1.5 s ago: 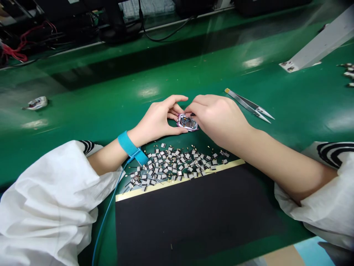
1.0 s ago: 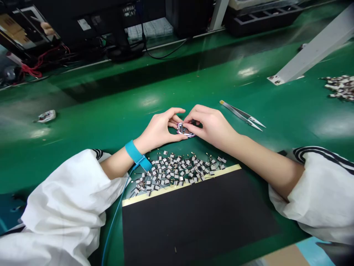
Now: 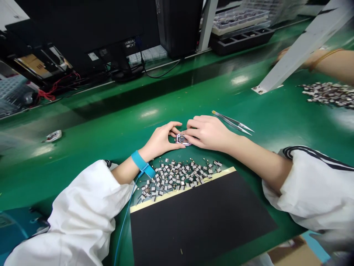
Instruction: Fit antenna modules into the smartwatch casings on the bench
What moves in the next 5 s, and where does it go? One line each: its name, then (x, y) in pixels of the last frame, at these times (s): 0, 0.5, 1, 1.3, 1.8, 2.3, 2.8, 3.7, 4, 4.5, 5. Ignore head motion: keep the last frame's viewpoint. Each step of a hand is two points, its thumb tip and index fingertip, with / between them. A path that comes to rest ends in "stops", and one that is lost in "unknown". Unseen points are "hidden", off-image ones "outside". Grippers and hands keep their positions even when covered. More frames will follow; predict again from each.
purple smartwatch casing: (183, 140) (181, 140) (184, 140) (188, 140) (144, 117) (140, 120) (136, 123) (135, 115) (128, 116) (117, 121) (117, 121)
left hand: (185, 148)/(183, 126) (185, 148)/(183, 126) (182, 144)/(179, 128) (182, 144)/(182, 128) (146, 115)/(144, 111) unknown
right hand: (185, 137)/(186, 135) (181, 136)/(183, 135) (173, 136)/(175, 134) (176, 137)/(176, 135) (215, 117)/(203, 113) (210, 122)/(197, 121) (201, 128)/(195, 127) (198, 129)/(192, 130) (198, 130)/(192, 130) (198, 131)/(193, 131) (181, 133)/(179, 130)

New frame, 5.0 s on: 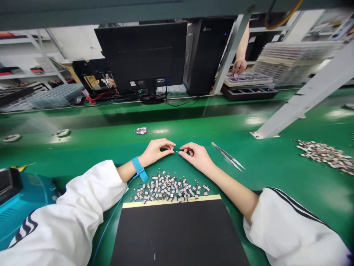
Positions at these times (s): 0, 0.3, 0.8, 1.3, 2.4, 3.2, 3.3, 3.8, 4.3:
left hand: (175, 151)/(175, 146) (177, 152)/(178, 150) (176, 156)/(178, 156) (174, 154)/(176, 154) (180, 162)/(179, 161) (181, 174)/(178, 175) (181, 174)/(178, 175) (177, 171)/(175, 172) (177, 174)/(174, 173)
right hand: (182, 153)/(182, 150) (179, 152)/(179, 154) (180, 155)/(180, 158) (179, 157)/(179, 156) (168, 249)/(171, 242) (170, 232)/(167, 229) (170, 232)/(168, 230) (170, 236)/(167, 233) (169, 240)/(167, 235)

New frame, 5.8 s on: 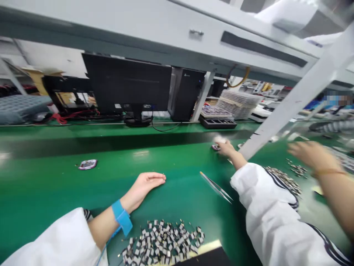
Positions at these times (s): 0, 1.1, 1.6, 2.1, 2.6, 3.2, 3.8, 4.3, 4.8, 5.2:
purple smartwatch casing: (217, 147) (179, 180) (185, 183) (186, 188) (185, 190) (185, 191) (184, 189) (176, 188) (175, 190) (173, 192)
thin black stick tool: hidden hidden hidden hidden hidden hidden (193, 184) (188, 191) (186, 194) (185, 194)
left hand: (166, 180)/(165, 178) (172, 196)/(176, 196) (175, 198)/(177, 197) (176, 198)/(179, 199) (176, 198)/(179, 198) (175, 198)/(178, 197) (175, 198)/(178, 197) (174, 196)/(175, 197) stops
right hand: (213, 146)/(214, 144) (178, 200)/(173, 185) (178, 202)/(173, 188) (178, 200)/(174, 189) (178, 201)/(175, 190) (178, 202)/(175, 190) (193, 185)/(186, 185) (184, 196)/(188, 194) (182, 198)/(187, 198) (181, 196)/(187, 199)

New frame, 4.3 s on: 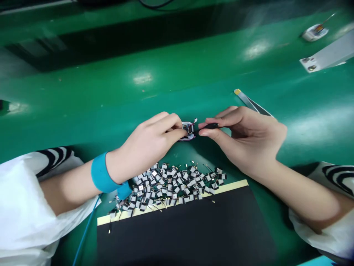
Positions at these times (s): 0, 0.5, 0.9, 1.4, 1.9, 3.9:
purple smartwatch casing: (186, 131) (186, 131) (185, 131) (187, 132) (190, 148) (174, 142)
thin black stick tool: (210, 126) (206, 132) (203, 131) (202, 122) (208, 137) hidden
left hand: (181, 134)/(183, 135) (181, 134)/(180, 136) (183, 136)/(181, 137) (184, 137)/(186, 136) (164, 138)/(186, 88) (178, 157)/(184, 109)
right hand: (200, 134)/(210, 132) (196, 138)/(209, 139) (194, 135)/(207, 141) (192, 129)/(211, 131) (192, 138)/(196, 137) (157, 140)/(151, 130)

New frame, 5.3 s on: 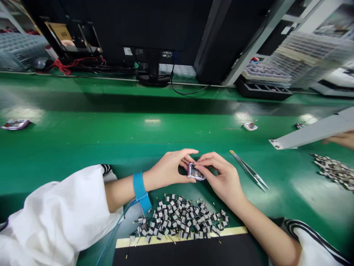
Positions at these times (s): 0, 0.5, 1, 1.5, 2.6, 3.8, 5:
purple smartwatch casing: (196, 171) (192, 171) (193, 171) (193, 171) (194, 169) (146, 131) (146, 131)
white smartwatch casing: (250, 126) (250, 126) (250, 126) (250, 126) (250, 126) (199, 175) (200, 174)
left hand: (198, 184)/(200, 154) (195, 182)/(199, 156) (195, 183)/(199, 156) (195, 183)/(198, 155) (197, 180)/(198, 154) (174, 180)/(180, 182) (170, 173)/(174, 170)
right hand: (199, 166)/(197, 166) (197, 167)/(195, 167) (196, 167)/(197, 169) (200, 173)/(194, 166) (196, 165)/(193, 168) (199, 179)/(196, 166) (202, 182)/(200, 164)

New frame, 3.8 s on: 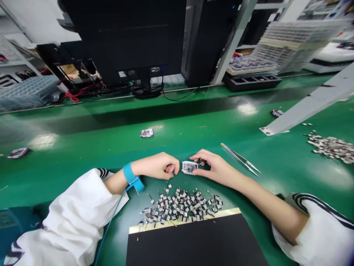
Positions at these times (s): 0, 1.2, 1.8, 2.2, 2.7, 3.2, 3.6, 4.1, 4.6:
white smartwatch casing: (190, 168) (193, 166) (199, 161) (202, 161) (202, 162) (205, 164) (206, 164) stops
left hand: (171, 175)/(176, 176) (167, 170)/(171, 167) (192, 168)/(193, 169) stops

